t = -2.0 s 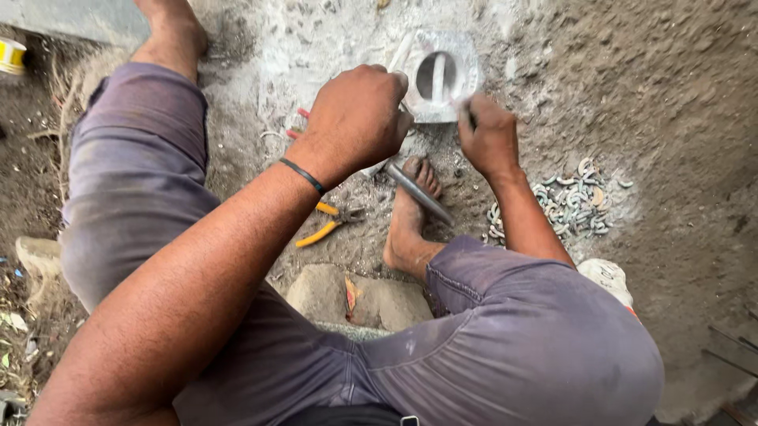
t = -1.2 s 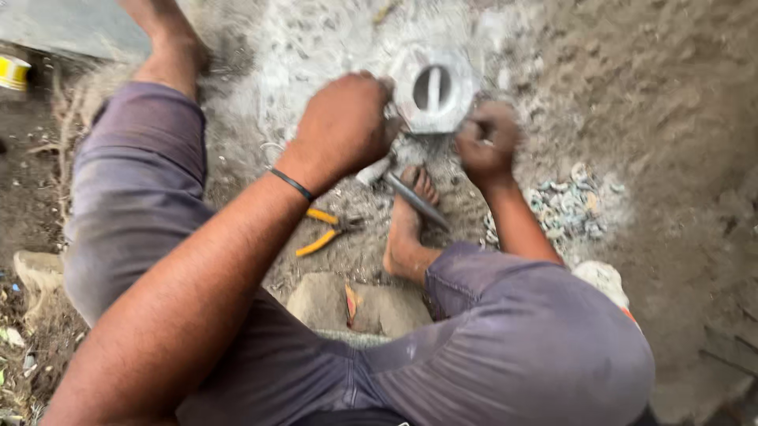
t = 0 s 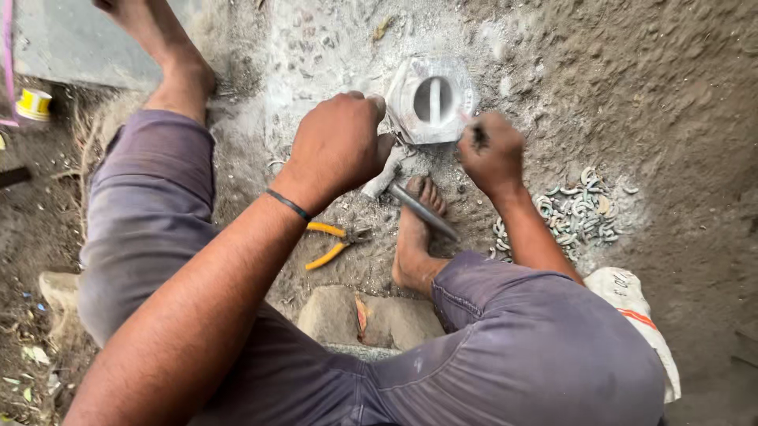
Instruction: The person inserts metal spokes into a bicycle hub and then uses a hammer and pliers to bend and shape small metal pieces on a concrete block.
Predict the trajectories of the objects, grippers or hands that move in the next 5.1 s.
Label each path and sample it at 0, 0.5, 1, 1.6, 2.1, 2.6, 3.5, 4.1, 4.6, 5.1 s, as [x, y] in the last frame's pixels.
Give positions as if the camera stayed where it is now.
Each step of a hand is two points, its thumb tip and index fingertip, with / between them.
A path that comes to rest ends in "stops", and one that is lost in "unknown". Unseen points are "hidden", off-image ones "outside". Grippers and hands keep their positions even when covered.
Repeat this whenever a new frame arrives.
steel hammer with metal handle: [407, 200] [407, 200] [407, 200] [407, 200] [407, 200] [407, 200] [407, 200] [407, 200] [405, 185] [433, 98]
small curved metal piece: [470, 122] [485, 99] [455, 147] [480, 150] hidden hidden hidden hidden hidden hidden
small curved metal piece: hidden hidden hidden hidden hidden hidden hidden [427, 160] [404, 100] [406, 102]
left hand: [384, 138]/[370, 123] [390, 131]/[375, 119] [447, 146]/[445, 131] [418, 93]/[411, 85] [423, 124]/[419, 114] [400, 129]/[393, 120] [367, 147]/[363, 134] [419, 162]/[424, 152] [398, 108]/[392, 103] [404, 107]/[400, 104]
right hand: [471, 120]/[474, 127] [472, 119]/[472, 131] [463, 153]/[471, 147] [475, 156]/[477, 154] [455, 172]/[455, 164] [600, 331]/[609, 329] [558, 200]/[570, 189] [426, 165]/[434, 156] [407, 200]/[418, 189] [430, 110]/[435, 110]

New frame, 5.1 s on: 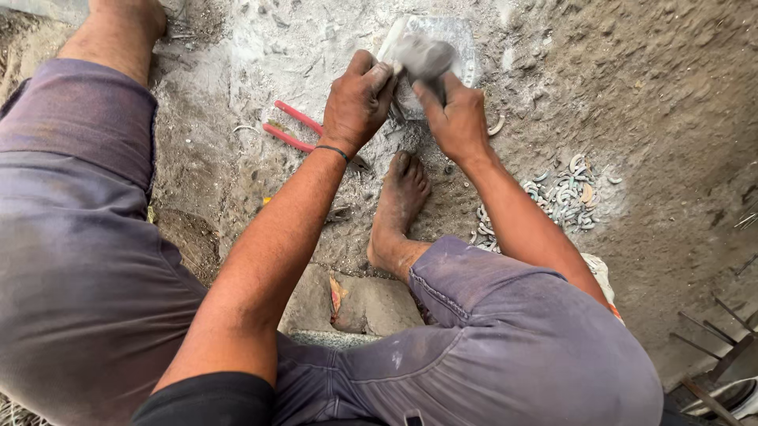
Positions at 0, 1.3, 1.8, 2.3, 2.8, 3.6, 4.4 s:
steel hammer with metal handle: [429, 69] [417, 75] [400, 177] [412, 171] stops
small curved metal piece: [397, 71] hidden [405, 67] [423, 88] [453, 122] [456, 113] [444, 112]
left hand: [394, 77]/[390, 73] [320, 56]/[325, 28] [393, 72]/[390, 64] [410, 77]/[410, 78] [339, 27]/[340, 33] [386, 59]/[382, 58] [408, 71]/[400, 69]
right hand: [425, 83]/[430, 83] [409, 89]/[430, 96] [392, 187]/[404, 189] [438, 91]/[439, 88] [447, 106]/[456, 108] [459, 108]/[467, 107] [465, 104]/[466, 113]

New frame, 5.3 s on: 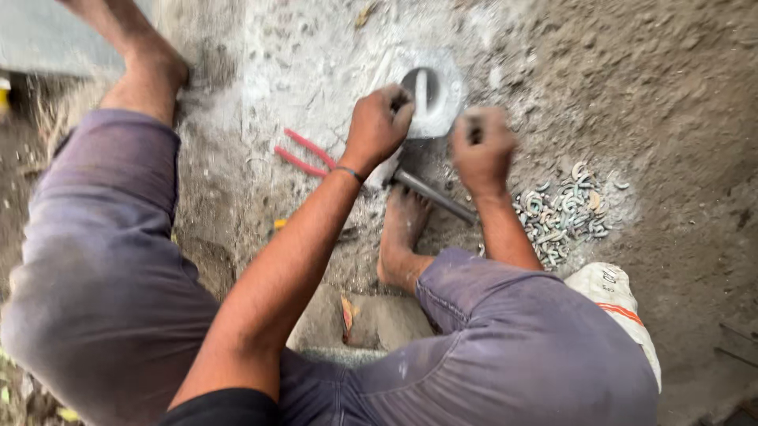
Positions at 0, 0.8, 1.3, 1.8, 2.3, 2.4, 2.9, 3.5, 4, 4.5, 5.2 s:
steel hammer with metal handle: [415, 185] [415, 185] [415, 185] [415, 185] [415, 185] [415, 185] [415, 185] [415, 185] [415, 185] [413, 173] [417, 100]
small curved metal piece: hidden [437, 113] [499, 95] [473, 190] hidden hidden hidden hidden hidden hidden hidden
small curved metal piece: hidden hidden hidden hidden hidden hidden hidden hidden [448, 158] [388, 78] [391, 81]
left hand: [411, 97]/[406, 95] [442, 112]/[444, 104] [425, 125]/[422, 126] [465, 185]/[481, 145] [432, 169]/[434, 154] [432, 172]/[434, 156] [435, 167]/[436, 154] [446, 174]/[445, 164] [415, 132]/[414, 124] [382, 83]/[374, 74] [388, 86]/[380, 85]
right hand: [462, 113]/[469, 109] [445, 120]/[447, 120] [492, 89]/[490, 92] [481, 192]/[482, 195] [594, 311]/[600, 323] [568, 275]/[572, 289] [566, 242]/[573, 244] [575, 224]/[580, 228] [431, 165]/[437, 161] [413, 185]/[421, 179] [408, 112]/[413, 116]

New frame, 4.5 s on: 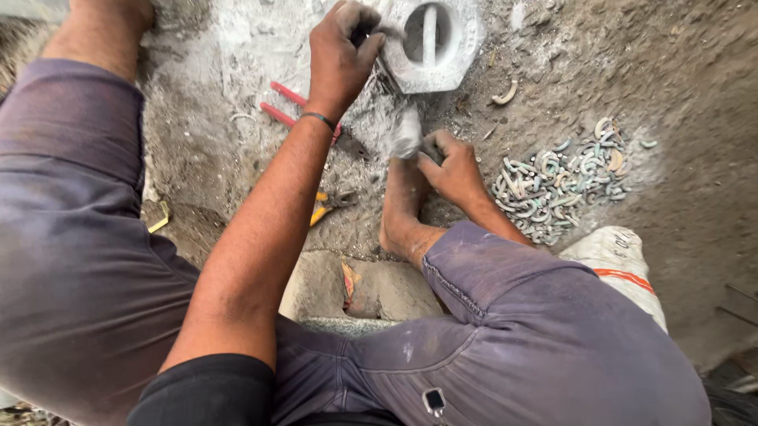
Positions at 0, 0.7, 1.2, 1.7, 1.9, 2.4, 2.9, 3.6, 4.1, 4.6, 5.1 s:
steel hammer with metal handle: [417, 142] [422, 57] [511, 68] [447, 49] [423, 40] [410, 51] [491, 60] [459, 125] [457, 75] [487, 91] [458, 81]
small curved metal piece: [388, 31] [392, 34] [395, 36] [393, 37] [385, 44] hidden hidden [390, 66] [389, 64] [392, 68] [396, 65]
left hand: [381, 37]/[372, 25] [388, 41]/[379, 40] [388, 50]/[374, 46] [384, 48]/[374, 41] [385, 57]/[372, 48] [382, 69]/[366, 24] [384, 46]/[376, 17] [386, 69]/[379, 57] [383, 71]/[373, 63] [386, 74]/[374, 68] [390, 69]/[379, 73]
right hand: [417, 156]/[426, 150] [411, 72]/[417, 77] [464, 58]/[442, 62] [431, 64]/[432, 65] [405, 62]/[419, 62] [402, 65]/[417, 71] [471, 82]/[459, 94] [450, 131]/[440, 147] [443, 97]/[440, 104] [452, 84]/[444, 82] [440, 93]/[440, 80]

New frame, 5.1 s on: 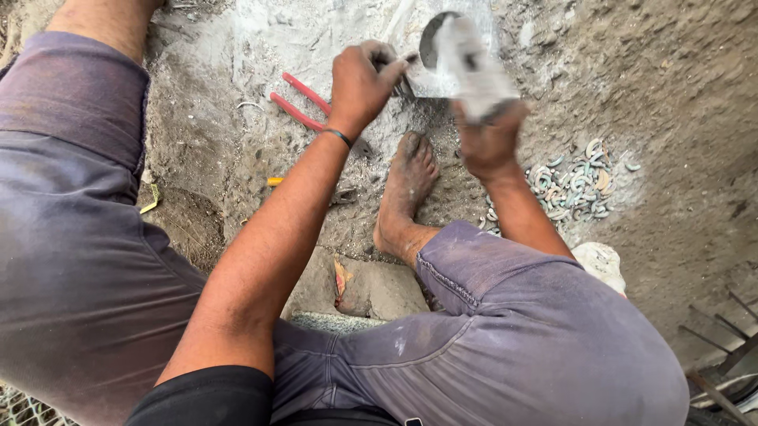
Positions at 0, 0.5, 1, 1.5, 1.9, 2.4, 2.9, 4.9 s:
steel hammer with metal handle: [475, 80] [445, 81] [438, 75] [472, 84] [487, 57] [435, 127] [417, 159] [417, 159]
small curved metal piece: [409, 60] [403, 59] [405, 57] [407, 54] [407, 44] [409, 53] [457, 64] [433, 69]
left hand: [402, 63]/[391, 66] [399, 57]/[390, 73] [394, 73]/[390, 54] [395, 66]/[389, 53] [394, 62]/[389, 52] [404, 63]/[398, 55] [436, 70]/[447, 81] [429, 50]/[433, 51]
right hand: [456, 91]/[455, 78] [434, 91]/[441, 99] [423, 83]/[432, 87] [442, 85]/[440, 79] [457, 73]/[455, 80] [420, 129]/[418, 142] [451, 89]/[452, 74] [433, 101]/[431, 98]

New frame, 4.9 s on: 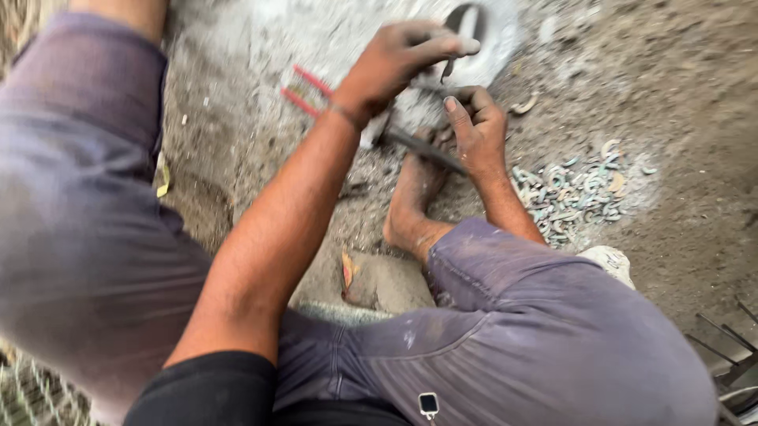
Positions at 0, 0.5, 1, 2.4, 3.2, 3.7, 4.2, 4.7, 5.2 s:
red-handled pliers: [315, 97] [319, 128] [374, 135] [567, 157] [550, 178] [498, 173] [480, 147] [442, 181] [550, 227]
small curved metal piece: [449, 66] [399, 21] outside [470, 77] [488, 59] [431, 44] hidden hidden hidden
left hand: [446, 46]/[450, 48] outside/[358, 12] outside [463, 87]/[485, 71] [482, 50]/[484, 13] [420, 7]/[431, 25] outside outside [488, 194]/[505, 155]
right hand: [448, 98]/[446, 96] [329, 137]/[335, 111] [395, 89]/[377, 118] [496, 147]/[516, 146] [472, 154]/[465, 160] [450, 165]/[442, 174] [448, 162]/[449, 162] [428, 180]/[435, 162] [537, 265]/[536, 263]

